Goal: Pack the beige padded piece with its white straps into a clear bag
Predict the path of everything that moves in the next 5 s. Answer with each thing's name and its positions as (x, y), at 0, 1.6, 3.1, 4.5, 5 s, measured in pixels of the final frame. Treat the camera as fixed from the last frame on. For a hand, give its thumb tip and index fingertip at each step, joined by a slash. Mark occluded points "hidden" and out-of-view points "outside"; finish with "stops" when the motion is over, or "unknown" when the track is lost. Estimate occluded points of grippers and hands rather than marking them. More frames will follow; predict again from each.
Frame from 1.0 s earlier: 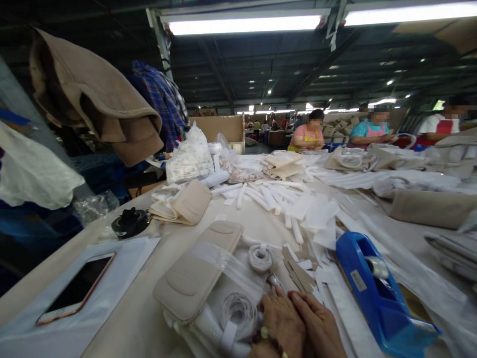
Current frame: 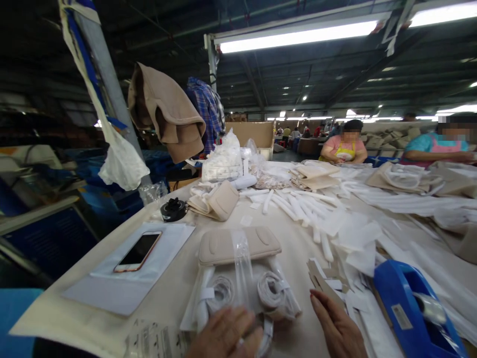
beige padded bag with white-wrapped straps: (241, 280) (246, 283) (237, 278) (258, 304) (259, 302)
left hand: (232, 326)/(244, 302) (189, 271)/(187, 259) (196, 291)/(200, 277) (234, 294)/(232, 283) (230, 283)/(233, 266)
right hand: (312, 296)/(307, 291) (294, 275)/(294, 265) (289, 312)/(283, 302) (292, 296)/(286, 297) (303, 299)/(300, 281)

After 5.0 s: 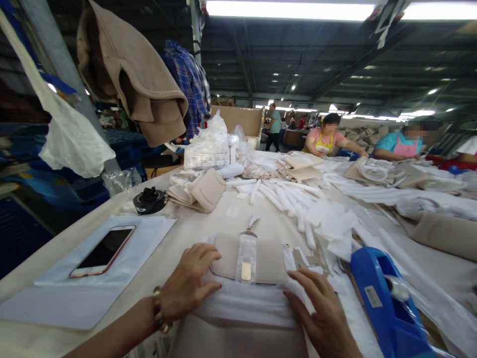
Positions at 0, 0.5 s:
left hand: (214, 282)/(218, 262) (215, 279)/(223, 275)
right hand: (291, 292)/(288, 274) (290, 296)/(278, 288)

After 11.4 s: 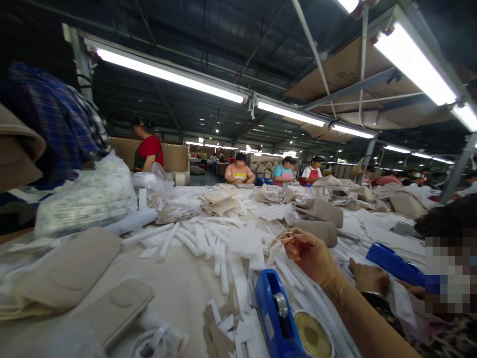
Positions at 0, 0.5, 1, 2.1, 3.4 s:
thin cream string: (279, 242) outside outside outside outside
right hand: (296, 237)/(291, 238) outside outside outside outside

